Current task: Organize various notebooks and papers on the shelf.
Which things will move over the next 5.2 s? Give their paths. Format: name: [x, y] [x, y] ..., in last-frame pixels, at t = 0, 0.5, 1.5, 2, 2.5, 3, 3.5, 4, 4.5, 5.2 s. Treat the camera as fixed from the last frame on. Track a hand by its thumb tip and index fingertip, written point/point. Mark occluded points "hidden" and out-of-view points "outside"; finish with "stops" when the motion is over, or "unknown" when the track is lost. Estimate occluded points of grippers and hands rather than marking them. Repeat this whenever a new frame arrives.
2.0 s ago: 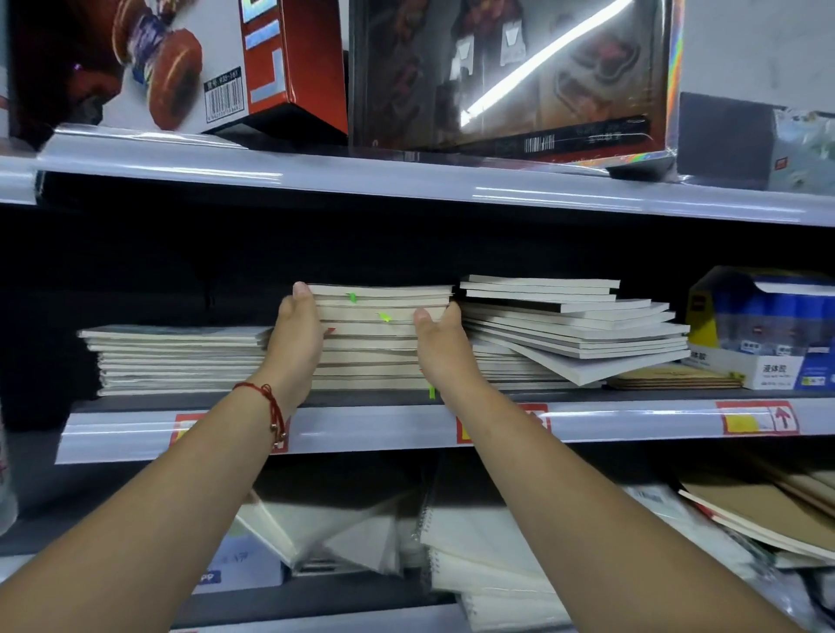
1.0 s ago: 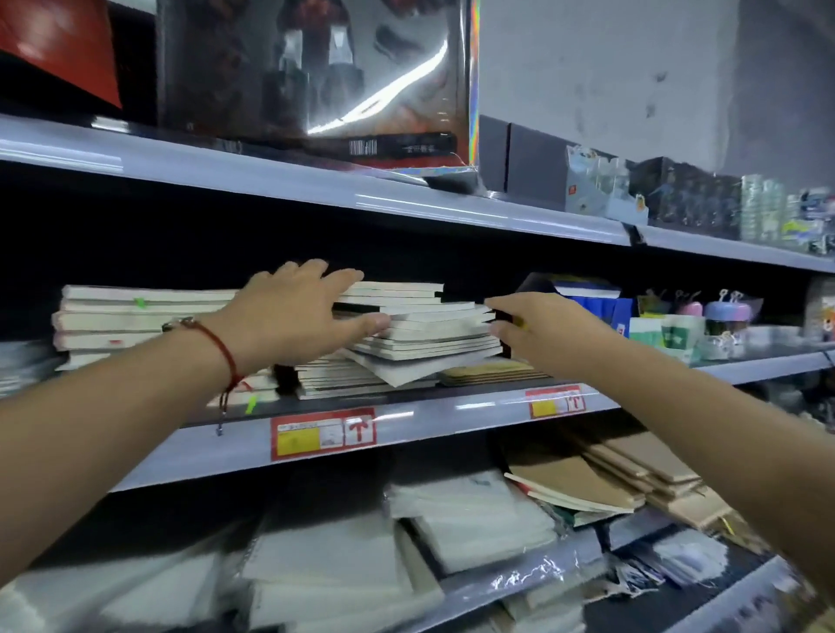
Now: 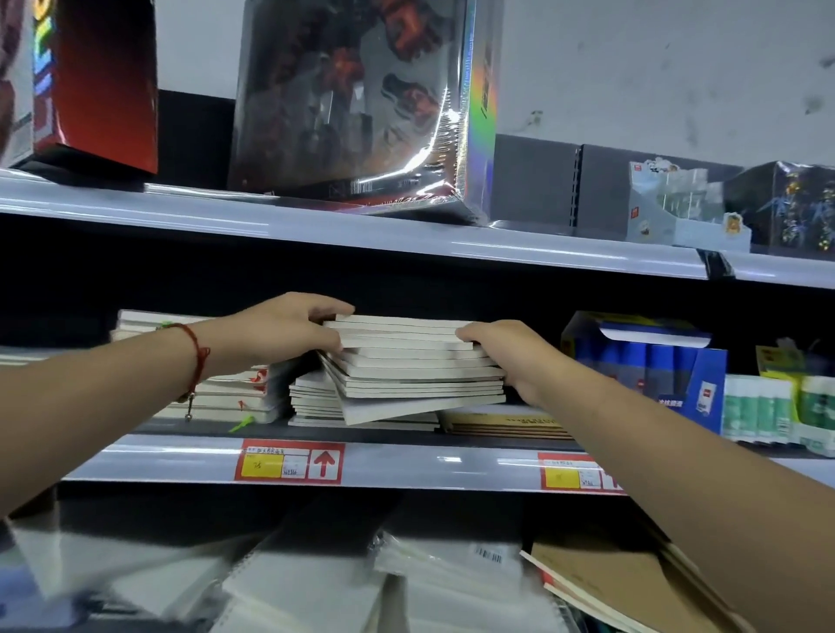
tall stack of white-edged softcover notebooks: [407, 368] [394, 367] [381, 367] [383, 374] [383, 377] [375, 372] [378, 372] [377, 372] [382, 372] [385, 371]
left hand: [343, 347]/[356, 310] [359, 424]/[355, 306] [337, 384]/[339, 310] [340, 376]/[327, 293] [341, 303]/[309, 309] [327, 319]/[297, 304] [305, 311]/[313, 320] [300, 309]/[292, 318] [374, 368]/[355, 309] [380, 384]/[368, 317]
right hand: [451, 329]/[461, 337] [424, 384]/[447, 331] [411, 391]/[469, 297] [413, 388]/[479, 306] [473, 299]/[491, 318] [429, 309]/[422, 344] [448, 312]/[424, 338] [433, 309]/[413, 336] [424, 323]/[421, 336] [406, 356]/[411, 344]

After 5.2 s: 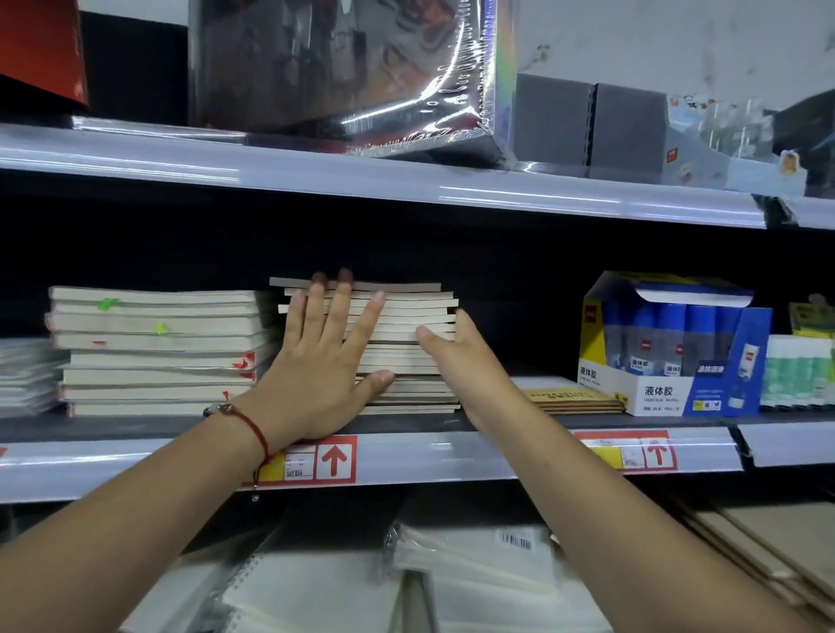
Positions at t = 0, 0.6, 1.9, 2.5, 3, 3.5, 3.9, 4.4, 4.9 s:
tall stack of white-edged softcover notebooks: [394, 347] [373, 350] [376, 348] [376, 349] [380, 349] [383, 349] [385, 349] [383, 348] [376, 340]
left hand: [393, 363]/[374, 285] [324, 323]/[253, 278] [294, 294]/[293, 287] [311, 293]/[278, 271] [325, 292]/[283, 264] [353, 340]/[307, 254] [357, 352]/[333, 272] [352, 364]/[332, 277] [152, 622]/[185, 582]
right hand: [420, 329]/[424, 315] [424, 326]/[455, 297] [430, 317]/[454, 286] [444, 297]/[423, 307] [438, 303]/[453, 283] [436, 342]/[435, 317] [445, 341]/[433, 326] [432, 369]/[441, 337] [291, 611]/[288, 547]

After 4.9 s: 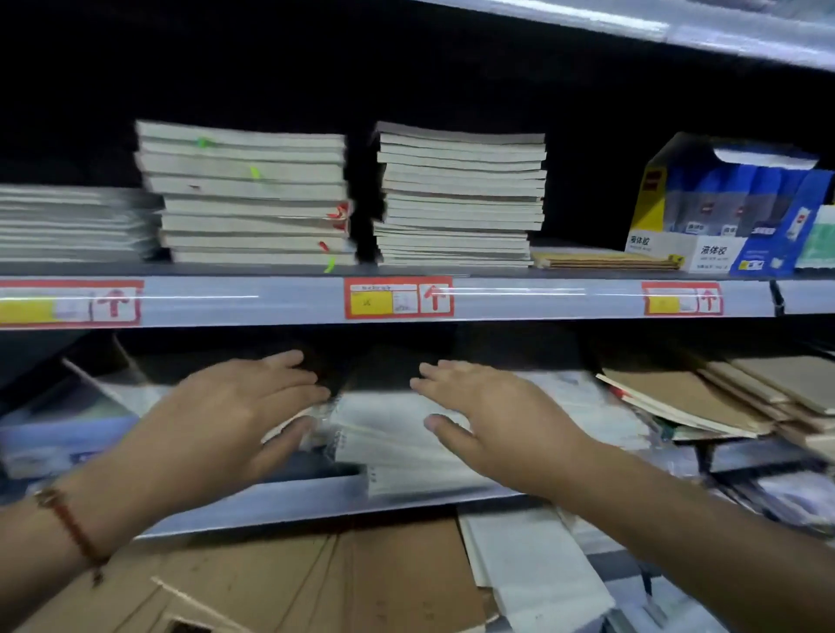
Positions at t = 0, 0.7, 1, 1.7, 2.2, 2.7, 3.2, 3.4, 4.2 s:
stack of white notebooks with dark green spines: [170, 385] [227, 396] [228, 393] [208, 395] [207, 395] [216, 396] [244, 401] [245, 394] [250, 401]
left hand: [307, 419]/[313, 399] [144, 457]/[154, 404] [148, 449]/[159, 397] [184, 427]/[142, 354] [219, 419]/[169, 405] [236, 427]/[197, 371] [225, 427]/[182, 387] [222, 411]/[195, 397] [236, 424]/[211, 387]
right hand: [424, 408]/[403, 369] [265, 447]/[271, 400] [295, 431]/[282, 410] [261, 446]/[273, 396] [241, 444]/[261, 392] [245, 441]/[277, 390] [325, 421]/[308, 405] [307, 448]/[303, 402] [322, 419]/[290, 391]

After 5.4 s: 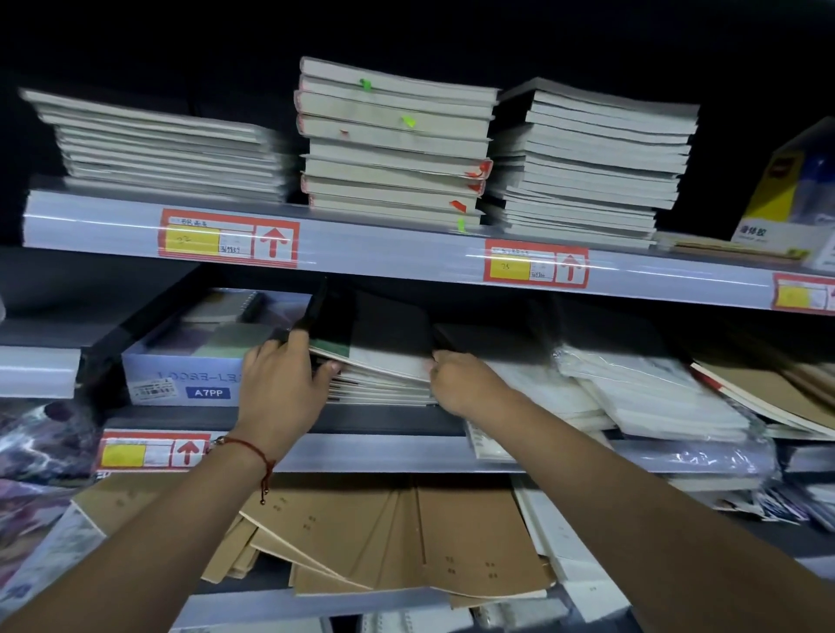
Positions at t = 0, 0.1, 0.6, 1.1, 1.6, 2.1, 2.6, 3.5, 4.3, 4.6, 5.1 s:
stack of white notebooks with dark green spines: [374, 352] [374, 353] [375, 353] [370, 355] [367, 351] [363, 355] [369, 357] [348, 355] stops
stack of white spiral notebooks: [528, 378] [528, 378] [528, 378] [528, 378] [528, 378] [528, 378] [528, 378] [548, 398] [555, 386] [538, 372] [529, 367]
left hand: [334, 361]/[310, 351] [333, 356]/[308, 353] [344, 371]/[304, 343] [331, 359]/[308, 340] [320, 354]/[303, 342] [314, 383]/[295, 348] [304, 413]/[296, 353] [515, 464]/[507, 385] [518, 436]/[493, 385] [494, 413]/[468, 382] [492, 388]/[464, 375]
right hand: [440, 367]/[438, 373] [440, 370]/[437, 377] [421, 335]/[422, 350] [409, 345]/[415, 351] [381, 386]/[411, 346] [389, 388]/[401, 344] [421, 404]/[403, 340] [539, 471]/[536, 389] [562, 424]/[551, 381] [548, 405]/[532, 377] [561, 395]/[537, 367]

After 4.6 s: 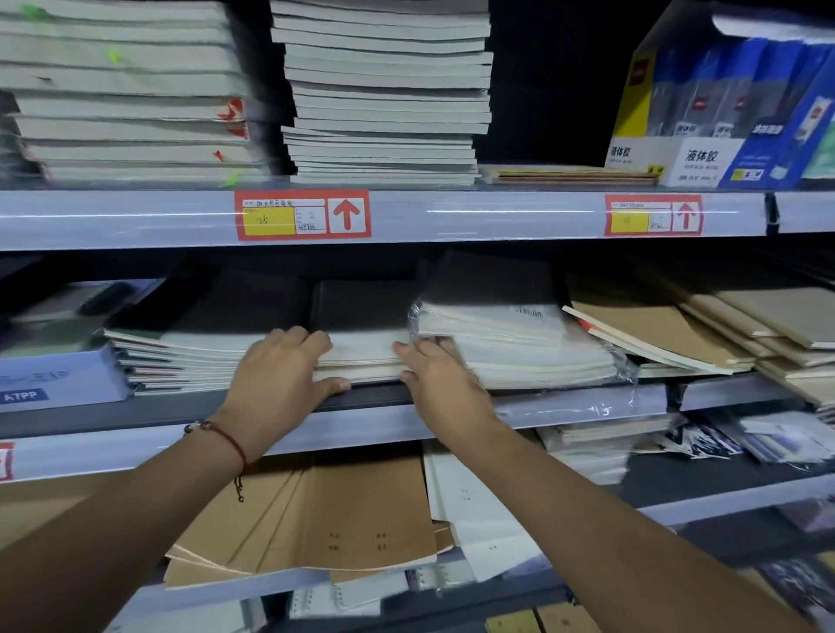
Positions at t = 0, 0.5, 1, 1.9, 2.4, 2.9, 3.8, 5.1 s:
stack of plastic-wrapped white notebooks: [502, 326] [502, 326] [502, 326] [502, 326] [494, 326] [503, 332] [468, 325] [480, 325]
left hand: [348, 385]/[323, 355] [341, 359]/[316, 348] [326, 388]/[308, 353] [397, 372]/[387, 307] [486, 330]/[435, 308] [520, 397]/[458, 298] [476, 357]/[437, 304] [440, 285]/[446, 303]
right hand: [407, 369]/[395, 342] [424, 358]/[405, 331] [432, 367]/[417, 333] [405, 414]/[383, 358] [561, 389]/[541, 335] [602, 396]/[582, 354] [586, 411]/[563, 348] [561, 326]/[566, 322]

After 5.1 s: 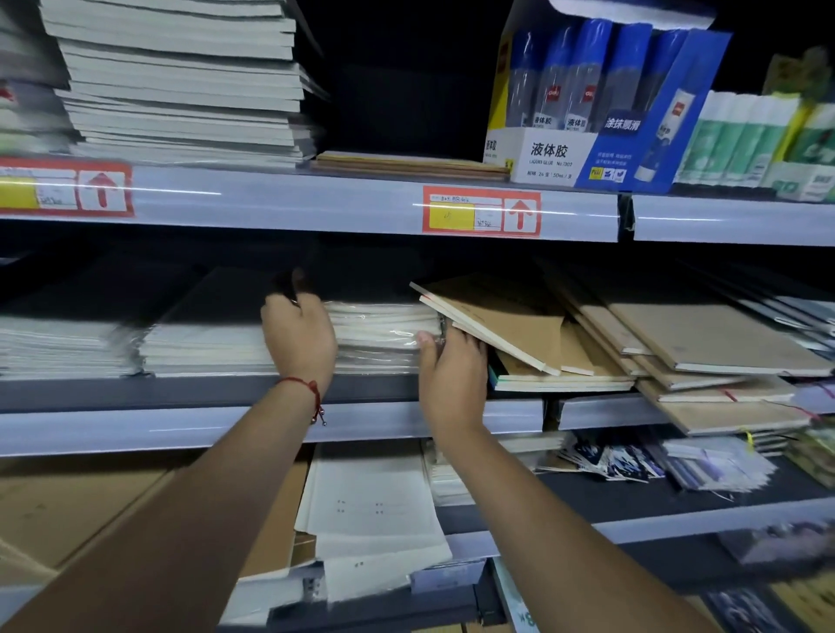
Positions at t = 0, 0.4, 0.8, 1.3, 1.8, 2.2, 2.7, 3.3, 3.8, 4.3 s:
stack of plastic-wrapped white notebooks: [376, 326] [382, 329] [339, 328] stops
stack of brown kraft-cover notebooks: [511, 332] [511, 332] [501, 326] [508, 337] [529, 335] [542, 341] [543, 342] [547, 334] [543, 333] [527, 319]
left hand: [293, 280]/[304, 300] [356, 316]/[332, 282] [449, 340]/[427, 309] [460, 336]/[460, 299] [445, 342]/[477, 292] [504, 385]/[503, 328] [524, 378]/[504, 326] [478, 390]/[510, 340] [501, 393]/[506, 335] [507, 361]/[498, 317]
right hand: [426, 331]/[441, 327] [424, 382]/[444, 317] [474, 373]/[484, 319] [530, 375]/[535, 344] [580, 374]/[566, 346] [621, 418]/[571, 365] [633, 412]/[567, 369] [607, 402]/[588, 354] [569, 419]/[603, 353] [544, 387]/[567, 333]

